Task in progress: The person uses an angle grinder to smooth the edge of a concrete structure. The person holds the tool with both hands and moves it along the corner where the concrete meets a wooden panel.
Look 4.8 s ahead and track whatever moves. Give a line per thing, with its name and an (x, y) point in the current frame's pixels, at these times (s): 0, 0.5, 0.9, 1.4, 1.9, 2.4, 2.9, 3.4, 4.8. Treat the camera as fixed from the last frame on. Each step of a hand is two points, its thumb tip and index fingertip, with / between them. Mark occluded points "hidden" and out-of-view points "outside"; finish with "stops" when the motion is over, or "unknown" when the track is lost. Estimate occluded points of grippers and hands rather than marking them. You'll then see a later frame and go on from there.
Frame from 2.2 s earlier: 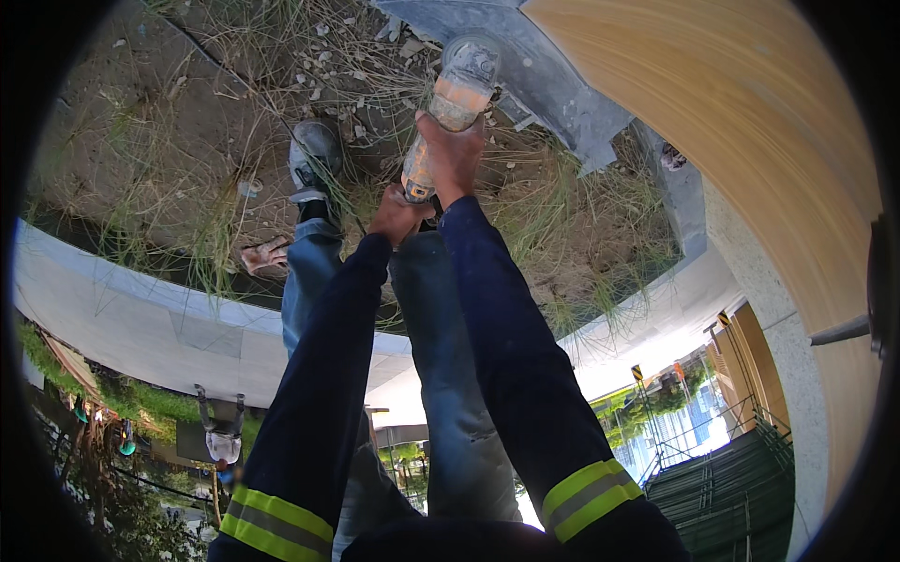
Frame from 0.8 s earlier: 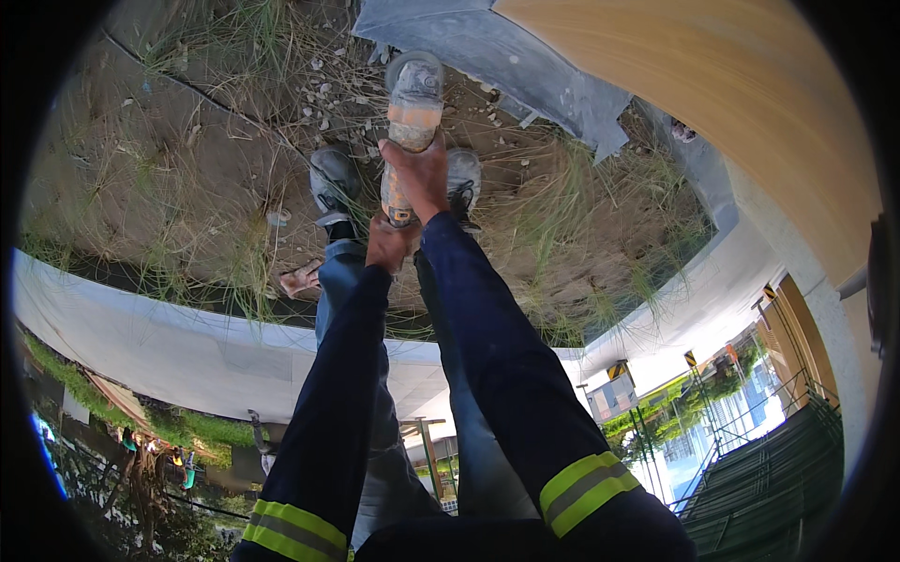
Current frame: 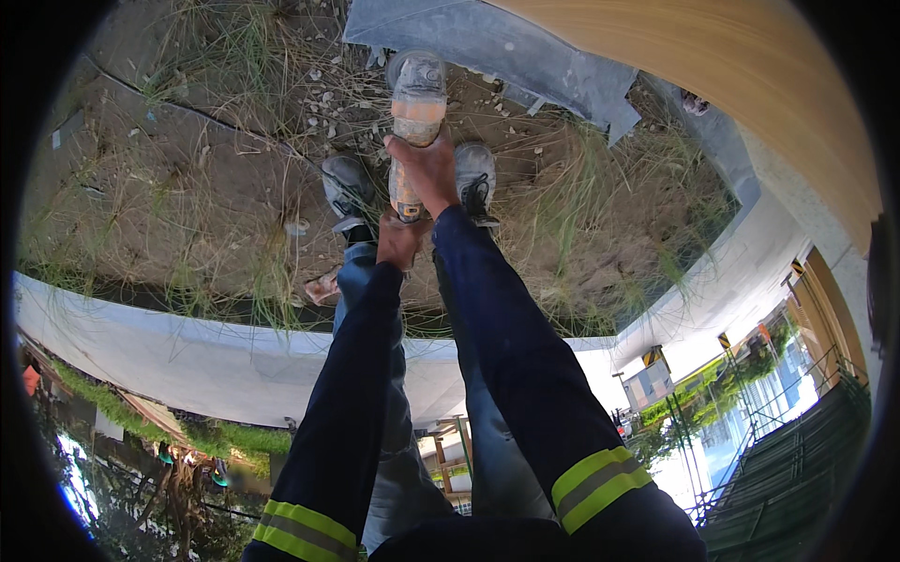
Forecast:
dusty orange angle grinder: (415, 136) (421, 136) (418, 135) (423, 138) (420, 135) (440, 130) (436, 128) (439, 129) (455, 132)
left hand: (429, 220)/(423, 213) (429, 227)/(425, 220) (429, 224)/(427, 217) (432, 225)/(429, 219) (432, 225)/(428, 219) (444, 217)/(440, 220) (440, 216)/(436, 213) (439, 219)/(438, 215) (451, 226)/(447, 222)
right hand: (391, 138)/(412, 124) (396, 140)/(416, 125) (394, 139)/(415, 122) (398, 143)/(422, 127) (395, 142)/(422, 128) (413, 132)/(441, 121) (409, 130)/(438, 120) (413, 129)/(441, 120) (427, 126)/(454, 118)

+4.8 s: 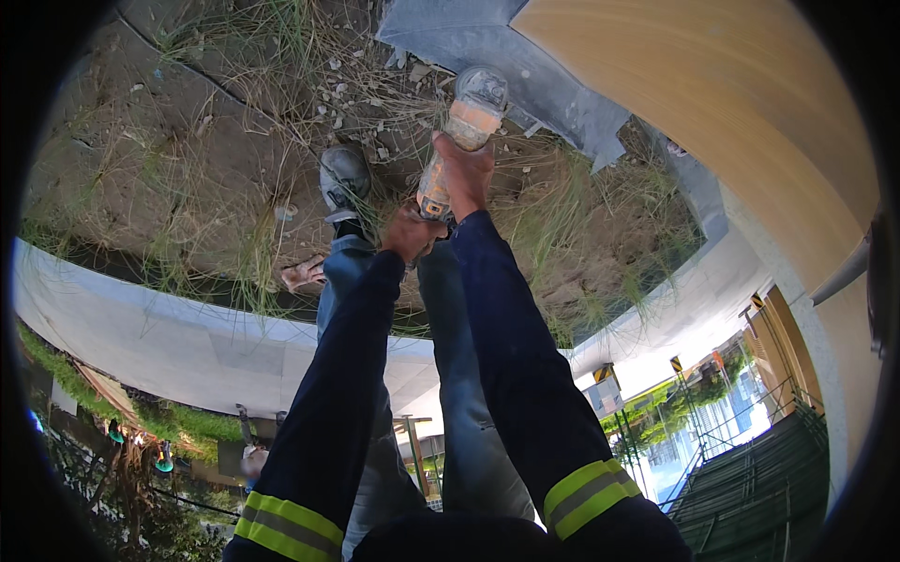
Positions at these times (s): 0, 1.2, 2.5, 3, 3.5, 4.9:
dusty orange angle grinder: (461, 143) (459, 138) (440, 141) (441, 139) (445, 140) (453, 117)
left hand: (443, 230)/(438, 225) (447, 221)/(443, 217) (431, 226)/(428, 219) (432, 223)/(428, 215) (434, 226)/(431, 225) (446, 205)/(443, 203)
right hand: (439, 134)/(462, 130) (437, 128)/(459, 122) (419, 134)/(435, 127) (421, 134)/(437, 126) (423, 137)/(442, 128) (433, 112)/(449, 104)

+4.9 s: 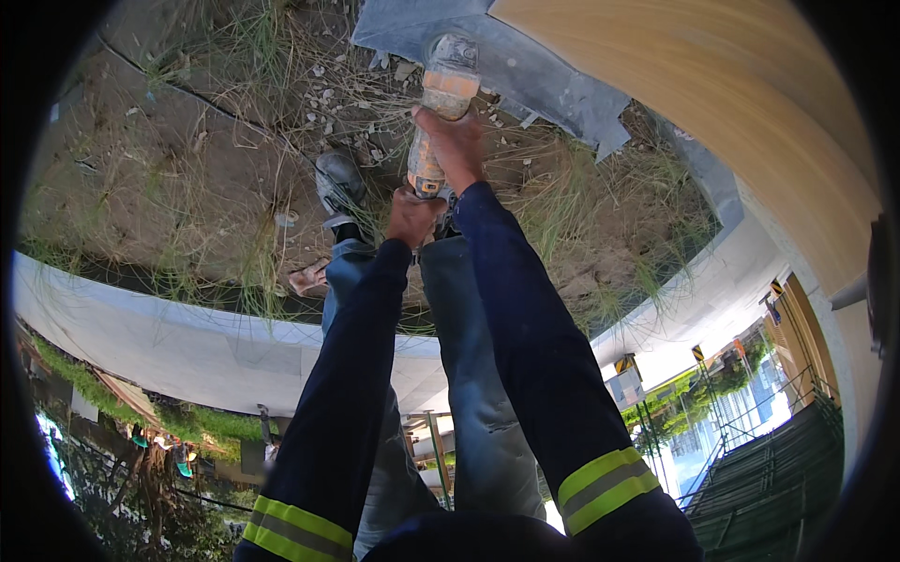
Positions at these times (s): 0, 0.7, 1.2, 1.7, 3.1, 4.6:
dusty orange angle grinder: (442, 114) (432, 117) (446, 109) (459, 108) (480, 139) (462, 136)
left hand: (442, 204)/(439, 202) (438, 208)/(433, 206) (447, 201)/(445, 197) (454, 199)/(449, 197) (480, 218)/(469, 211) (461, 210)/(449, 205)
right hand: (418, 112)/(436, 101) (409, 117)/(430, 105) (422, 105)/(441, 96) (437, 100)/(451, 93) (458, 132)/(474, 120) (440, 131)/(456, 118)

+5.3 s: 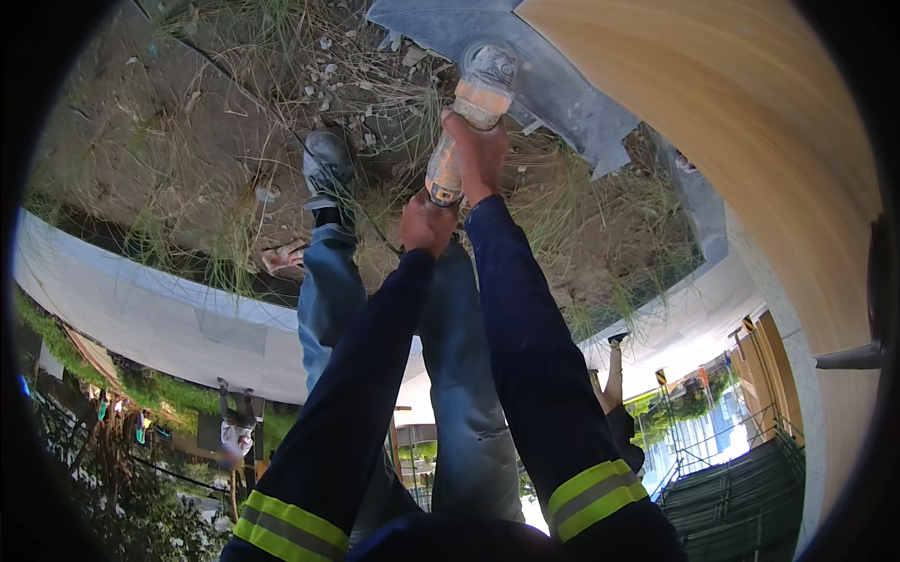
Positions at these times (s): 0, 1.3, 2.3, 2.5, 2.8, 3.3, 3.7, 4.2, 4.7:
dusty orange angle grinder: (468, 124) (492, 128) (461, 106) (493, 122) (460, 113) (509, 135) (500, 117) (492, 115) (491, 120)
left hand: (450, 200)/(434, 197) (454, 201)/(440, 186) (435, 183)/(425, 168) (452, 193)/(441, 177) (433, 191)/(422, 177) (463, 199)/(453, 185) (461, 190)/(450, 177) (459, 192)/(446, 180) (460, 196)/(447, 186)
right hand: (442, 112)/(460, 103) (476, 112)/(488, 108) (442, 90)/(462, 83) (481, 104)/(495, 102) (446, 101)/(460, 95) (498, 117)/(506, 115) (489, 102)/(498, 99) (480, 102)/(492, 98) (472, 114)/(502, 111)

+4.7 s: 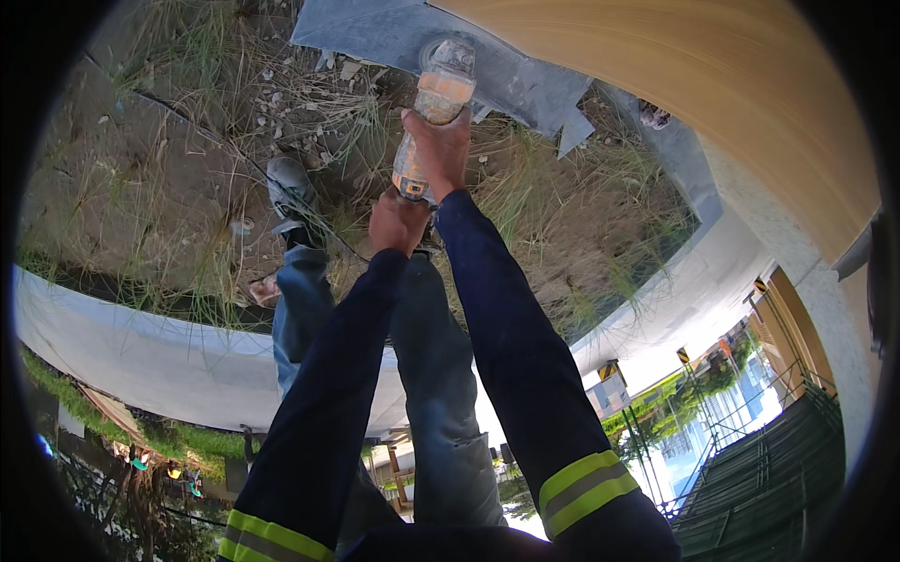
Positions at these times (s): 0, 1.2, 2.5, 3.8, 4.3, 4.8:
dusty orange angle grinder: (433, 118) (420, 108) (415, 125) (396, 117) (398, 117) (439, 120)
left hand: (419, 201)/(406, 193) (414, 190)/(401, 182) (405, 205)/(392, 200) (397, 195)/(386, 193) (400, 196)/(389, 190) (433, 190)/(424, 189)
right hand: (408, 114)/(441, 107) (398, 104)/(432, 96) (388, 125)/(425, 113) (368, 119)/(406, 104) (372, 118)/(413, 101) (416, 103)/(442, 95)

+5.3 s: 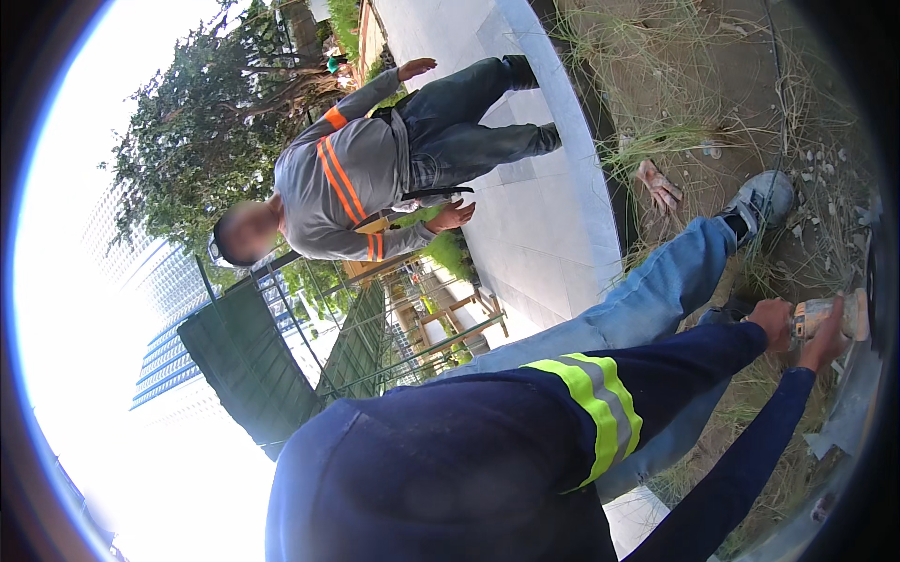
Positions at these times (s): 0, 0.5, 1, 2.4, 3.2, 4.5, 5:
dusty orange angle grinder: (830, 318) (826, 310) (828, 315) (834, 342) (822, 306) (839, 314) (840, 316)
left hand: (783, 339)/(782, 324) (771, 327)/(773, 310) (773, 332)/(775, 316) (784, 349)/(782, 337) (769, 320)/(771, 306) (786, 326)/(788, 309) (787, 325)/(792, 310)
right hand: (837, 300)/(840, 314) (829, 286)/(842, 306) (830, 296)/(839, 319) (845, 316)/(842, 324) (826, 285)/(838, 306) (844, 302)/(851, 321) (845, 303)/(851, 323)

